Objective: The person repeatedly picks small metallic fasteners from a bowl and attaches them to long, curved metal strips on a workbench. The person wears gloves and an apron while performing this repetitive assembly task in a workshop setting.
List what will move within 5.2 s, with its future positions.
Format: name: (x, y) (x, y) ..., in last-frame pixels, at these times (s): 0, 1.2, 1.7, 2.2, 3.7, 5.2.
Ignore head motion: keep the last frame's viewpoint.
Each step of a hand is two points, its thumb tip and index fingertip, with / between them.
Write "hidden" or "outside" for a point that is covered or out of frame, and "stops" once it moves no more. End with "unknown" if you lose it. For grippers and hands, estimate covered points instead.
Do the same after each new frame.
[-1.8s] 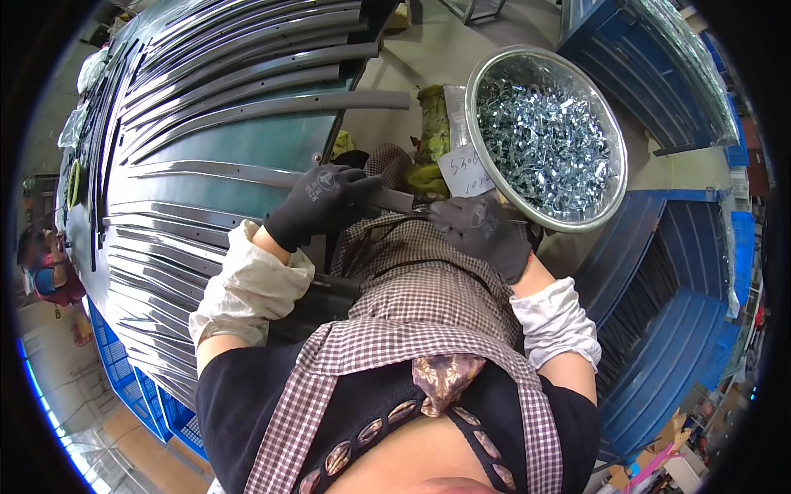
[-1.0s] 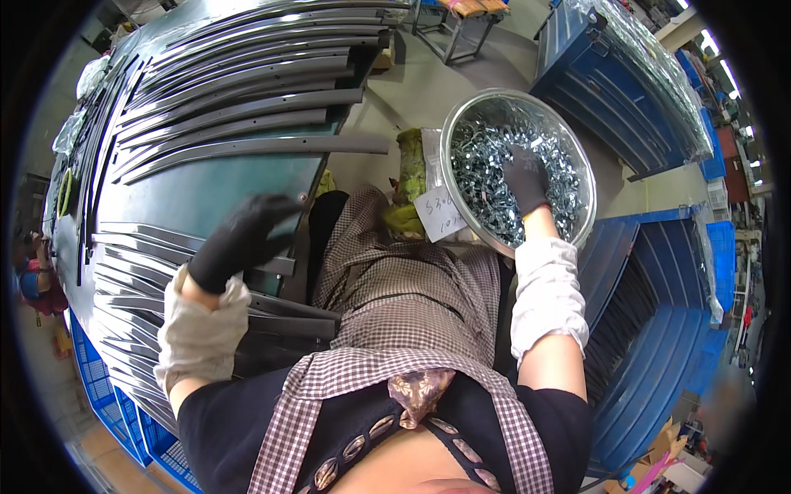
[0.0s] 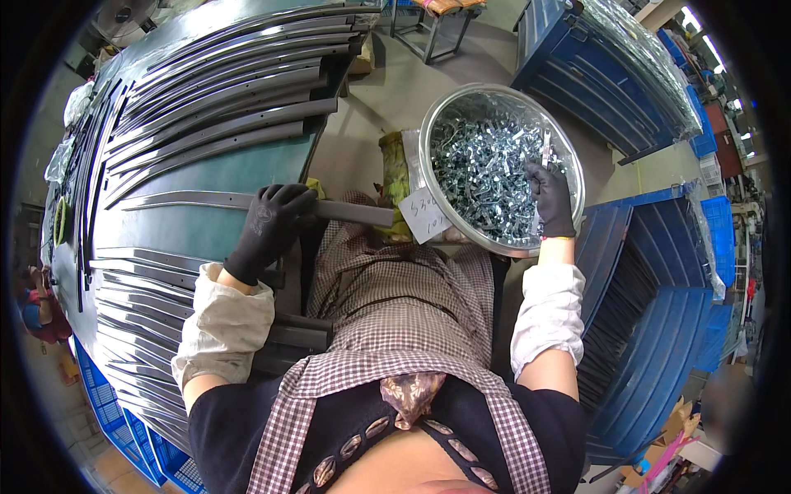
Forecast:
long curved metal strip: (232, 200) (238, 200) (237, 217) (238, 217) (193, 257) (193, 257)
long curved metal strip: (206, 149) (206, 149) (206, 149) (206, 149) (185, 157) (236, 213)
thin metal hand tool: (545, 153) (414, 222) (390, 231) (402, 240) hidden (546, 188)
small silver fastener clip: (531, 162) (406, 232) (388, 234) hidden hidden hidden
left hand: (306, 219)/(315, 192) (350, 234)/(357, 193) (343, 245)/(349, 217) (342, 241)/(348, 209) (262, 140)/(253, 111) (305, 227)/(312, 196)
right hand: (528, 164)/(524, 159) (408, 247)/(415, 225) (390, 243)/(393, 232) (414, 249)/(420, 247) (508, 194)/(520, 177) (530, 191)/(521, 183)

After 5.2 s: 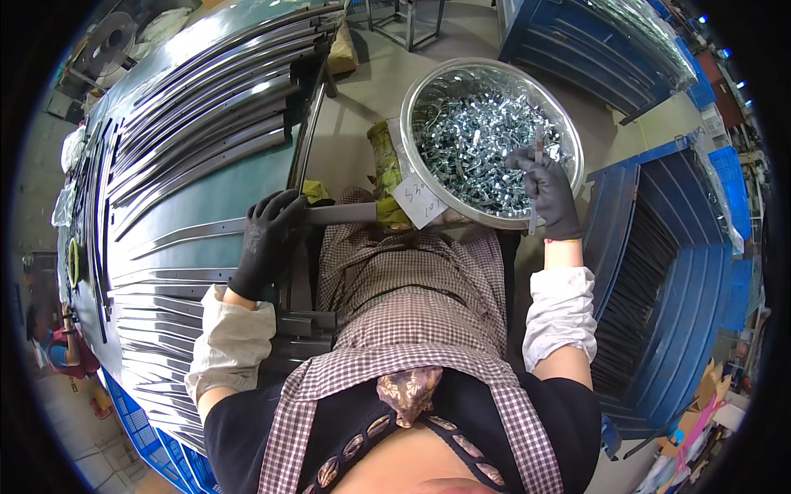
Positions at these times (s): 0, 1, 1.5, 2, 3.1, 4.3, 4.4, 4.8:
long curved metal strip: (198, 170) (198, 170) (198, 170) (198, 170) (198, 170) (198, 184) (207, 190) (216, 195)
thin metal hand tool: (539, 153) (383, 237) (394, 222) (383, 207) (459, 199) hidden hidden hidden
small silver fastener clip: hidden (376, 256) (389, 236) hidden hidden hidden hidden hidden
small silver fastener clip: hidden hidden hidden hidden hidden hidden (476, 96) (447, 140)
left hand: (301, 229)/(303, 199) (356, 269)/(374, 250) (342, 241)/(341, 209) (340, 243)/(341, 210) (336, 247)/(339, 215) (281, 174)/(278, 159) (283, 186)/(280, 168) (291, 204)/(286, 181)
right hand: (522, 159)/(512, 153) (379, 271)/(378, 255) (397, 235)/(396, 211) (392, 223)/(394, 214) (465, 199)/(469, 192) (475, 103)/(483, 104) (472, 99)/(480, 99) (483, 108)/(487, 108)

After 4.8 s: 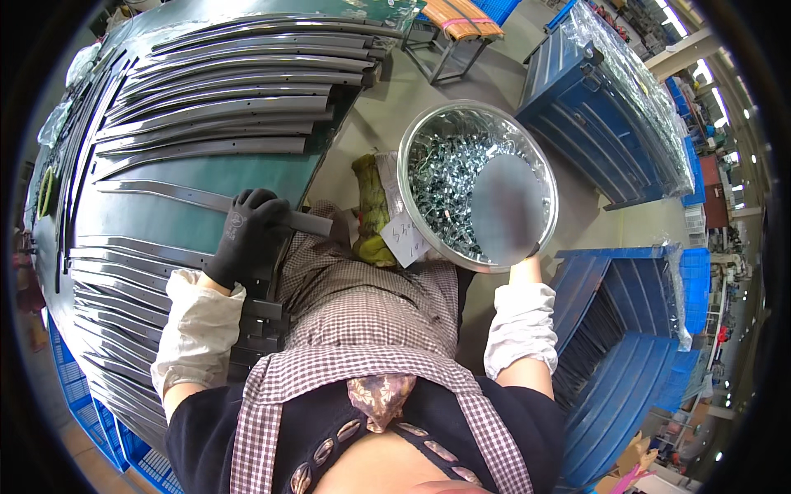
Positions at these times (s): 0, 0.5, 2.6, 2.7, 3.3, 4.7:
long curved metal strip: (210, 200) (219, 218) (208, 224) (207, 224) (199, 230) hidden
thin metal hand tool: hidden hidden (361, 255) (361, 255) (352, 260) (490, 187)
small silver fastener clip: (449, 211) (379, 288) hidden hidden hidden hidden
left hand: (283, 229)/(284, 206) (362, 302)/(365, 289) (308, 253)/(314, 229) (308, 253)/(314, 229) (310, 258)/(315, 236) (246, 176)/(241, 157)
right hand: (488, 183)/(491, 183) (379, 297)/(374, 284) (377, 263)/(381, 262) (377, 263)/(380, 261) (364, 267)/(367, 260) (487, 194)/(489, 189)

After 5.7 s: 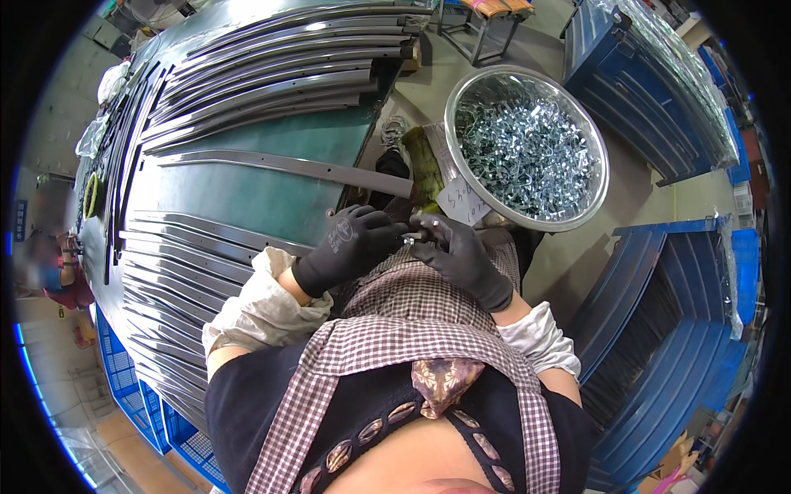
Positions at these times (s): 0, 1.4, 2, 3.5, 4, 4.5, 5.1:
long curved metal strip: (250, 114) (250, 114) (250, 114) (268, 171) (280, 178) stops
thin metal hand tool: hidden (436, 214) (428, 225) hidden (510, 175) (416, 224) (423, 205)
small silver fastener clip: hidden hidden hidden hidden hidden (415, 236) (423, 218)
left hand: (394, 248)/(403, 230) (380, 209)/(392, 184) (386, 219)/(402, 192) (356, 174)/(353, 159) (384, 226)/(391, 202) (397, 254)/(413, 245) (381, 212)/(391, 181)
right hand: (413, 246)/(411, 229) (446, 223)/(450, 222) (445, 228)/(452, 224) (541, 170)/(550, 182) (498, 190)/(489, 202) (419, 260)/(413, 227) (427, 221)/(432, 196)

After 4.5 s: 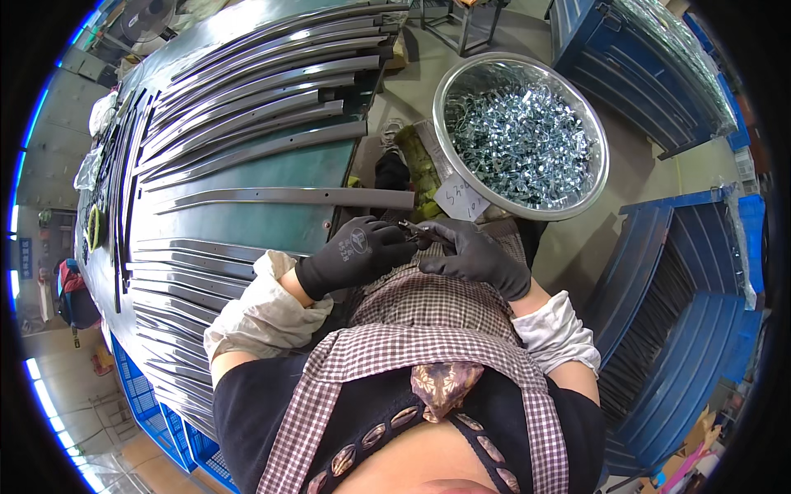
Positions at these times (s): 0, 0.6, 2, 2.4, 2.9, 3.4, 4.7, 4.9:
long curved metal strip: (274, 195) (275, 195) (275, 197) (236, 258) hidden hidden hidden hidden
long curved metal strip: (253, 151) (253, 151) (253, 151) (253, 151) (244, 158) (272, 183) (277, 183) (278, 183)
thin metal hand tool: (414, 227) (420, 207) (435, 229) (476, 199) (512, 172) (539, 158) (431, 220) (436, 200)
small silver fastener clip: (414, 240) (421, 220) hidden hidden hidden hidden hidden hidden
small silver fastener clip: hidden hidden hidden hidden hidden hidden (429, 229) (439, 210)
left hand: (398, 259)/(413, 249) (379, 217)/(385, 185) (385, 229)/(394, 198) (351, 281)/(363, 255) (305, 149)/(306, 126) (357, 188)/(350, 171) (401, 241)/(421, 222) (394, 198)/(398, 162)
right hand: (419, 264)/(412, 230) (426, 222)/(428, 196) (453, 230)/(461, 225) (511, 182)/(523, 160) (517, 184)/(523, 176) (534, 167)/(539, 165) (425, 244)/(422, 225) (435, 217)/(439, 199)

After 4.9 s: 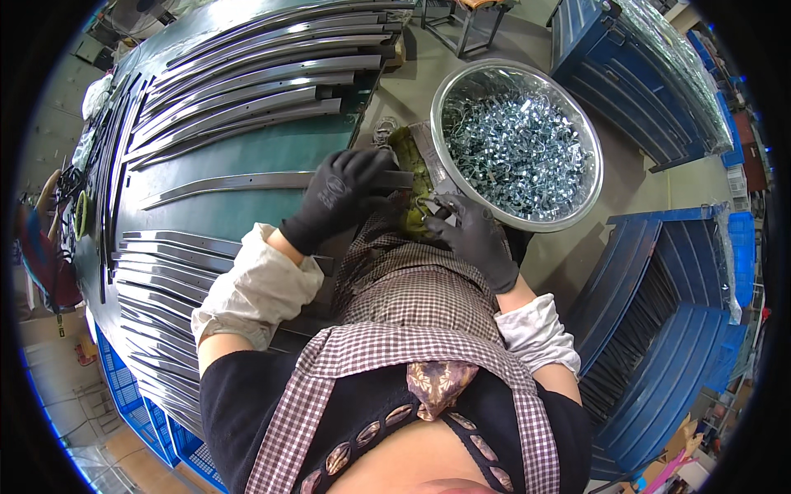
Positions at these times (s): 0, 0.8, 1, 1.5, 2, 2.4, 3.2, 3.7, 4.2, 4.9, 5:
long curved metal strip: (269, 180) (267, 194) (264, 193) (267, 196) (202, 277) hidden hidden hidden hidden hidden hidden
long curved metal strip: (235, 127) (235, 127) (235, 127) (235, 127) (235, 127) (221, 138) (243, 170) (257, 181) (258, 181) (268, 185) (274, 180)
thin metal hand tool: (429, 205) (428, 209) (426, 226) (422, 230) hidden hidden hidden (517, 174) (471, 213) (408, 265) (424, 256)
left hand: (387, 201)/(393, 165) (371, 225)/(381, 195) (372, 223)/(382, 194) (374, 231)/(384, 202) (314, 297)/(329, 274) (281, 120)/(273, 93) (341, 166)/(340, 148) (371, 201)/(375, 184) (366, 196)/(372, 173) stops
right hand: (427, 222)/(432, 204) (438, 224)/(440, 219) (440, 236)/(439, 226) (434, 239)/(437, 230) (500, 184)/(509, 163) (498, 172)/(501, 155) (504, 166)/(509, 157) (501, 180)/(498, 173) (431, 250)/(432, 242) (418, 274)/(421, 263) (424, 269)/(427, 259)

